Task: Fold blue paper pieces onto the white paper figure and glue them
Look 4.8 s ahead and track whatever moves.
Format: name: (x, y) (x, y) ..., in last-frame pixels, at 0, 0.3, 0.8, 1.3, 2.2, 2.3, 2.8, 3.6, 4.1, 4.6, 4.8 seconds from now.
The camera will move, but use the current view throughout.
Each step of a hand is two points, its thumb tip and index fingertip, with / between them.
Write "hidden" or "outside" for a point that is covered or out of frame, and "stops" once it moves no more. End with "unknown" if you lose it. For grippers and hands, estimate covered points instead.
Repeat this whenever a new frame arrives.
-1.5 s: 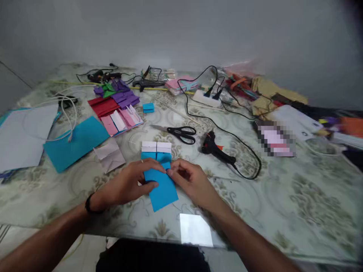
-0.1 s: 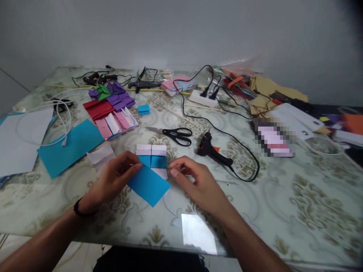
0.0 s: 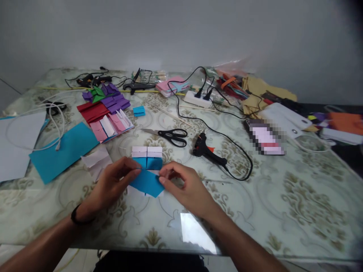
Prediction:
small blue paper sheet: (147, 182) (146, 190) (144, 198) (143, 188) (148, 201) (149, 198) (153, 183) (143, 176) (142, 176) (145, 176) (149, 186)
left hand: (138, 171)/(138, 173) (143, 179)/(145, 176) (144, 188)/(149, 190) (139, 175)/(139, 178) (141, 195)/(143, 197) (138, 192)/(138, 194) (143, 207)/(148, 161) (145, 197)/(144, 156) (142, 191)/(142, 152) (135, 177)/(135, 159) (140, 182)/(144, 178)
right hand: (160, 176)/(160, 176) (157, 182)/(158, 185) (155, 191)/(153, 195) (175, 179)/(175, 182) (154, 194)/(153, 200) (160, 190)/(158, 194) (164, 167)/(166, 171) (144, 194)/(149, 171) (152, 186)/(152, 167) (160, 174)/(162, 182) (155, 179)/(154, 171)

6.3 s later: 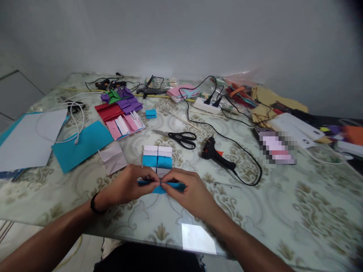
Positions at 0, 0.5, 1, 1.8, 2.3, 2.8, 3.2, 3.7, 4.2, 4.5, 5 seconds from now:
small blue paper sheet: (160, 187) (159, 190) (160, 185) (160, 166) (158, 170) (158, 171) (156, 172) (160, 184) (161, 185) (161, 182) (160, 181)
left hand: (160, 183)/(159, 186) (156, 185)/(156, 187) (151, 179)/(151, 182) (140, 154)/(144, 152) (151, 179)/(156, 161) (147, 171)/(154, 160) (146, 162)/(152, 164) (150, 179)/(161, 163) (148, 176)/(166, 169) (149, 179)/(162, 176) (150, 173)/(158, 167)
right hand: (162, 183)/(160, 187) (164, 186)/(164, 189) (173, 184)/(173, 184) (180, 160)/(177, 162) (179, 161)/(174, 158) (179, 161)/(172, 161) (177, 178)/(167, 160) (169, 175)/(165, 171) (173, 172)/(168, 167) (178, 176)/(170, 173) (171, 173)/(169, 166)

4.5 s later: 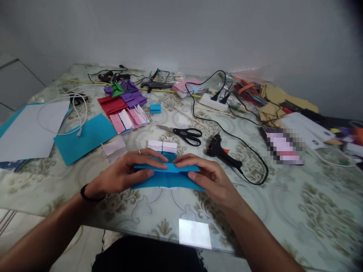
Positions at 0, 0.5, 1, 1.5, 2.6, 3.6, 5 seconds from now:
small blue paper sheet: (167, 178) (165, 177) (165, 180) (164, 176) (167, 206) (161, 210) (156, 197)
left hand: (155, 174)/(169, 171) (155, 168)/(163, 162) (156, 170)/(163, 165) (158, 166)/(160, 157) (160, 184)/(167, 170) (165, 180)/(150, 185) (160, 173)/(149, 180)
right hand: (186, 172)/(176, 169) (177, 169)/(175, 162) (174, 172)/(170, 166) (174, 170)/(171, 166) (162, 179)/(166, 186) (162, 173)/(171, 181) (161, 178)/(173, 188)

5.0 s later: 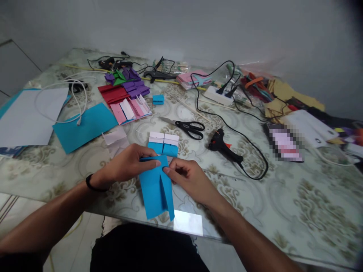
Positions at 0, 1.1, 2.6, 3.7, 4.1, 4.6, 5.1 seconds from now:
small blue paper sheet: (157, 187) (166, 177) (162, 181) (162, 186) (156, 180) (161, 185) (162, 187)
left hand: (162, 163)/(150, 170) (161, 166)/(166, 160) (164, 171)/(156, 176) (162, 173)/(156, 179) (158, 170)/(148, 174) (162, 175)/(156, 180) (161, 170)/(160, 178)
right hand: (162, 169)/(174, 179) (168, 168)/(167, 168) (168, 167)/(164, 164) (165, 170)/(165, 174) (185, 165)/(188, 169) (168, 170)/(167, 173) (169, 171)/(168, 174)

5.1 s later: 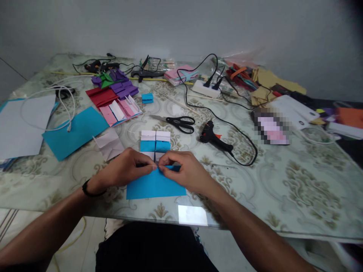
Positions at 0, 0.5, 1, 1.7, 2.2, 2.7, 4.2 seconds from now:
small blue paper sheet: (156, 183) (162, 173) (160, 180) (148, 169) (156, 177) (156, 163) (163, 168)
left hand: (153, 167)/(154, 175) (148, 157)/(143, 166) (154, 164)/(156, 165) (144, 153)/(141, 157) (153, 162)/(151, 165) (152, 158)/(155, 155) (160, 166)/(149, 175)
right hand: (162, 167)/(161, 170) (167, 159)/(169, 162) (164, 165)/(164, 167) (185, 156)/(186, 155) (168, 164)/(166, 164) (168, 157)/(165, 157) (171, 156)/(165, 161)

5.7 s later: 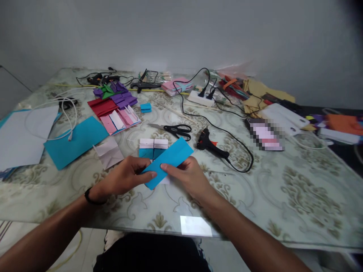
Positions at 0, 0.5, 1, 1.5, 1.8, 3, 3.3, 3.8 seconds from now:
small blue paper sheet: (167, 163) (167, 155) (157, 158) (154, 162) (151, 168) (152, 172) (153, 179) (158, 179)
right hand: (161, 165)/(162, 166) (186, 142)/(189, 149) (171, 150)/(173, 156) (163, 171)/(161, 150) (160, 178)/(156, 171) (159, 167)/(162, 159) (158, 166)/(163, 171) (163, 163)/(168, 174)

